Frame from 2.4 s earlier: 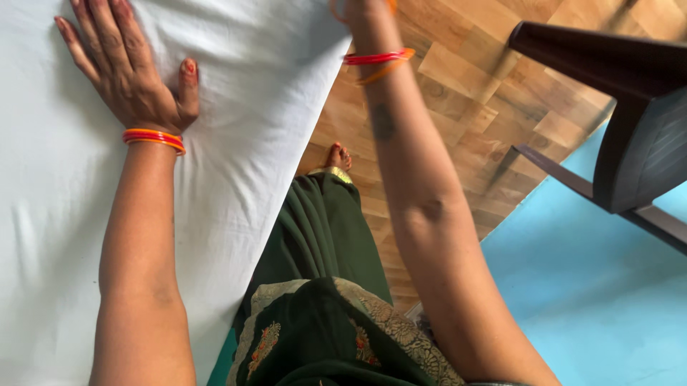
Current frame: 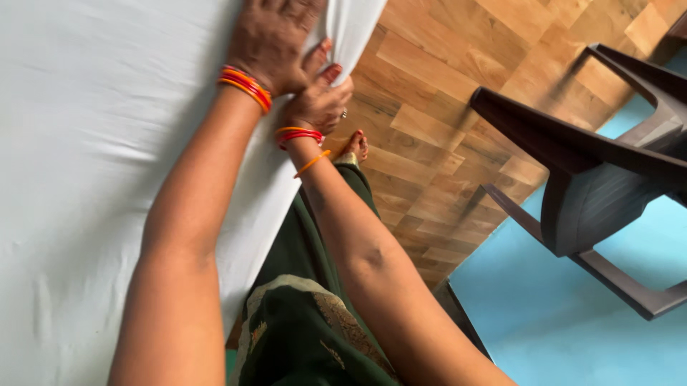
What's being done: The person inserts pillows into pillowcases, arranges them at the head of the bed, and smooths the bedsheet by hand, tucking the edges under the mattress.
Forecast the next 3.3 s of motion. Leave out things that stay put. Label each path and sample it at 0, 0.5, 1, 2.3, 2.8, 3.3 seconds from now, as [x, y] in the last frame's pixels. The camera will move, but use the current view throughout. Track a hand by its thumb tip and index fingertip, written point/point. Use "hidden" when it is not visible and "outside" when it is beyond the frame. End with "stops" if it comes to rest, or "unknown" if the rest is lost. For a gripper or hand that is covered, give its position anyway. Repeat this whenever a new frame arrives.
white bedsheet: [129, 172] [144, 159] [149, 147] [147, 152] [144, 165] [150, 205]
left hand: [322, 44]/outside [303, 41]/[289, 19] [315, 37]/outside [309, 43]/outside unknown

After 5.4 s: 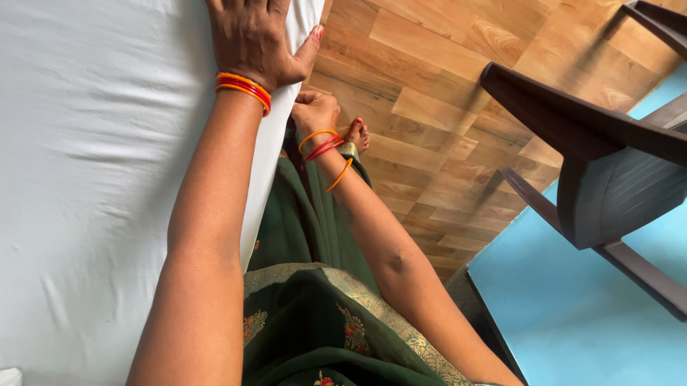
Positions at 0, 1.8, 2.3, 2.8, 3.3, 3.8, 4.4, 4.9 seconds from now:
white bedsheet: [123, 177] [125, 187] [126, 179] [115, 153] [114, 155] [86, 118] [32, 16] [49, 49]
right hand: [286, 98]/[288, 99] [320, 104]/[309, 82] [318, 76]/[315, 68] unknown

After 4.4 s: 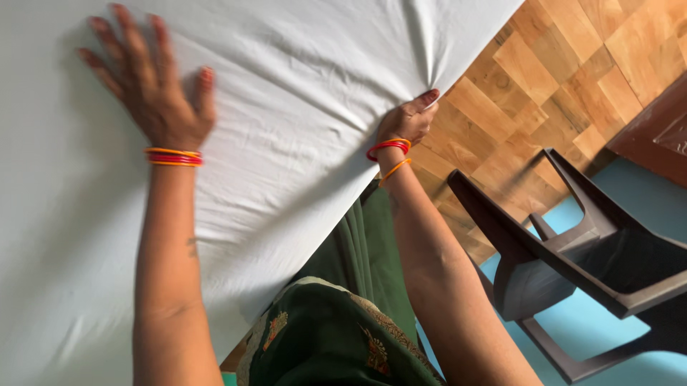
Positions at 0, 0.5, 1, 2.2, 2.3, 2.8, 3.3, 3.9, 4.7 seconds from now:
white bedsheet: [209, 155] [200, 167] [212, 164] [264, 176] [265, 171] [262, 172] [263, 178] [263, 172] [260, 163]
left hand: [218, 70]/[167, 16] [365, 182]/[374, 148] unknown
right hand: [436, 90]/[422, 95] [435, 89]/[421, 92] [424, 87]/[417, 89] [425, 79]/[419, 77] [431, 67]/[426, 70] [432, 53]/[434, 60] [427, 106]/[420, 81] [437, 86]/[428, 82] [464, 9]/[464, 25]

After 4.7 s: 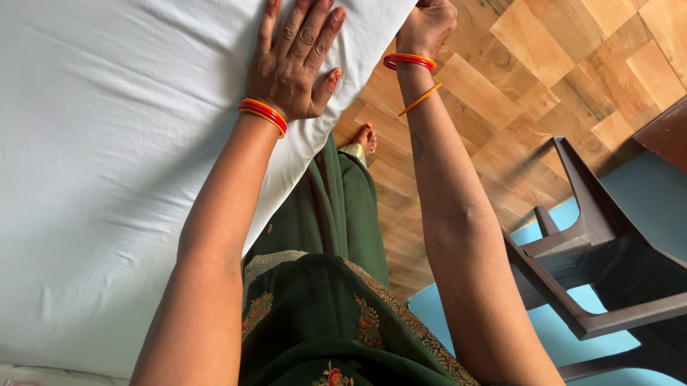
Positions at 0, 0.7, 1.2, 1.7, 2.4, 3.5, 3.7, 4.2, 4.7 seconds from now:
white bedsheet: [145, 166] [146, 169] [151, 167] [165, 145] [133, 121] [93, 24] outside outside outside
left hand: [338, 66]/[338, 10] [337, 66]/[338, 9] [337, 66]/[336, 5] [336, 66]/[336, 10] [339, 68]/[336, 7] outside outside outside outside
right hand: outside/[405, 6] outside outside outside outside outside outside outside outside

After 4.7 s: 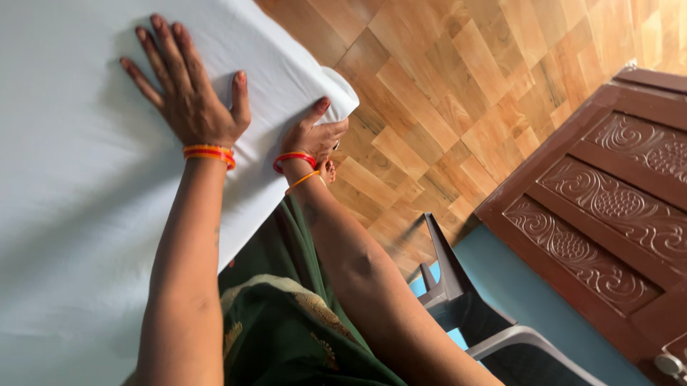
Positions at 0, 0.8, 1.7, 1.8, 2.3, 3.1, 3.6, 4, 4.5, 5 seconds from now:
white bedsheet: [129, 177] [132, 193] [109, 185] [114, 185] [114, 186] [86, 180] [106, 183] [128, 184] [160, 184] [167, 174]
left hand: [237, 71]/[173, 23] [233, 64]/[173, 23] [234, 70]/[172, 26] [233, 69]/[171, 24] [237, 68]/[170, 21] [243, 73]/[193, 28] [239, 73]/[193, 27] [223, 76]/[164, 30] [169, 26]/[77, 13] [181, 27]/outside
right hand: [325, 99]/[345, 115] [309, 48]/[324, 82] [280, 32]/[302, 69] [279, 36]/[296, 55] [253, 38]/[281, 45] [243, 9]/[280, 32] [251, 2]/[283, 33] outside/[272, 18] outside/[264, 12] [220, 32]/[235, 16]

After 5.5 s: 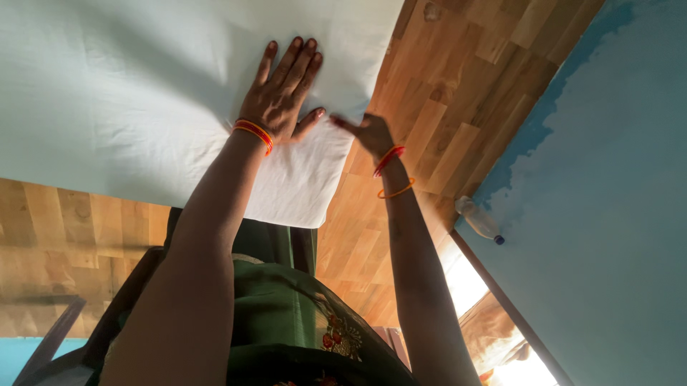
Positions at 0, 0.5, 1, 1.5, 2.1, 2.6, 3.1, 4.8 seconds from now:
white bedsheet: [188, 107] [196, 100] [184, 91] [183, 98] [179, 83] [200, 95] [223, 82] [239, 104]
right hand: [335, 118]/[341, 109] [353, 33]/[362, 68] [360, 27]/[355, 60] [364, 27]/[358, 53] [364, 24]/[359, 49] [361, 27]/[364, 56] [360, 46]/[370, 72] [399, 13]/[397, 22]

